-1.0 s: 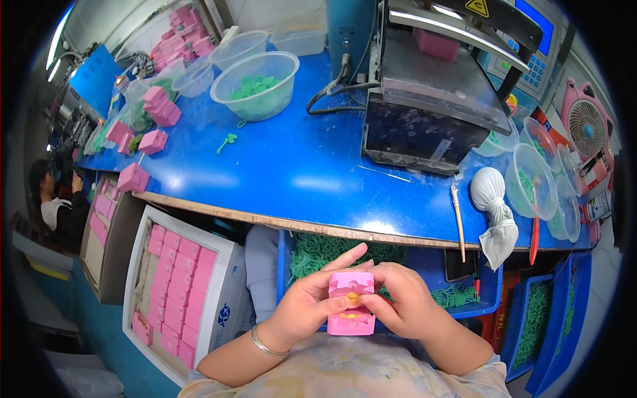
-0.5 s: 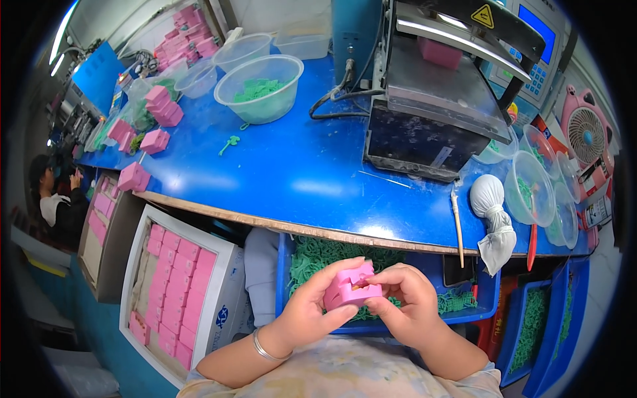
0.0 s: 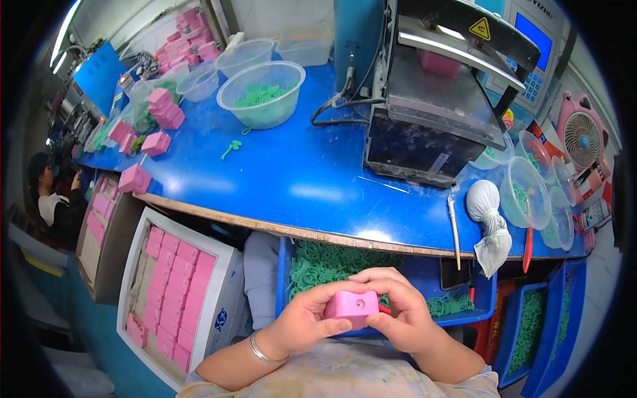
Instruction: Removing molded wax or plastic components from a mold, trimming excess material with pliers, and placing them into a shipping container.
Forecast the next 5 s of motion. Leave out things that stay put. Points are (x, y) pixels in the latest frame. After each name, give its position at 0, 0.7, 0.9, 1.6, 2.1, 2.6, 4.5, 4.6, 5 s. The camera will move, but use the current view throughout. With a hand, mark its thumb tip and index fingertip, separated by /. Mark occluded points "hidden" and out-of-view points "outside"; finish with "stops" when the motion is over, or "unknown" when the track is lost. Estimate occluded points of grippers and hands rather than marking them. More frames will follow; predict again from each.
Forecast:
pink rubber mold block: (352, 307) (378, 331) (354, 306) (269, 262) (245, 283) (292, 185) (447, 72) (447, 72) hidden
pink rubber mold block: (439, 64) (439, 64) (439, 64) (439, 64) (457, 188) (315, 194) (303, 178) stops
clear plastic plate: (439, 99) (439, 99) (439, 99) (438, 106) (425, 234) (343, 287) (423, 107) (424, 106) (413, 120)
left hand: (353, 327)/(363, 286) (372, 347)/(388, 300) (363, 327)/(369, 273) (221, 240)/(288, 235) (294, 299)/(257, 222) (308, 222)/(293, 160) (312, 200)/(292, 156) (312, 200)/(292, 156) (316, 201)/(297, 153)
right hand: (361, 317)/(360, 290) (382, 267)/(342, 287) (378, 274)/(337, 277) (487, 125)/(443, 137) (479, 277)/(436, 231) (381, 330)/(352, 300) (485, 130)/(457, 134) (484, 129)/(456, 138) (475, 130)/(449, 149)

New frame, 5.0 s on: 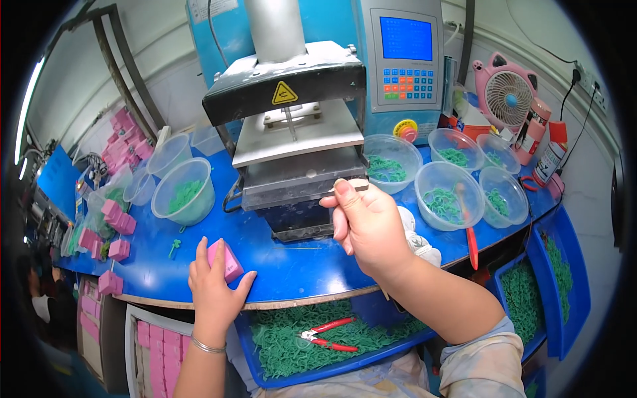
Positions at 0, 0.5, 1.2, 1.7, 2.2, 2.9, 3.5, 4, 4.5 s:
pink rubber mold block: (226, 261) (224, 261) (209, 302) (138, 355) (143, 349) stops
pink rubber mold block: (188, 345) (188, 345) (188, 345) (188, 345) (188, 345) (188, 345) (188, 345) (200, 345) (306, 333)
clear plastic plate: (302, 181) (294, 184) (323, 158) stops
left hand: (248, 275)/(219, 242) (242, 272)/(202, 237) (239, 310)/(187, 287) (149, 354)/(133, 355) (158, 347)/(149, 351) (166, 354)/(156, 354) (191, 346)/(189, 341) (208, 348)/(186, 334) (328, 375)/(292, 319)
right hand: (341, 177)/(325, 204) (334, 170)/(351, 213) (307, 294)/(328, 304) (319, 270)/(336, 282) (323, 274)/(336, 281) (320, 270)/(335, 284) (313, 283)/(326, 293) (297, 328)/(303, 323) (294, 360)/(320, 333)

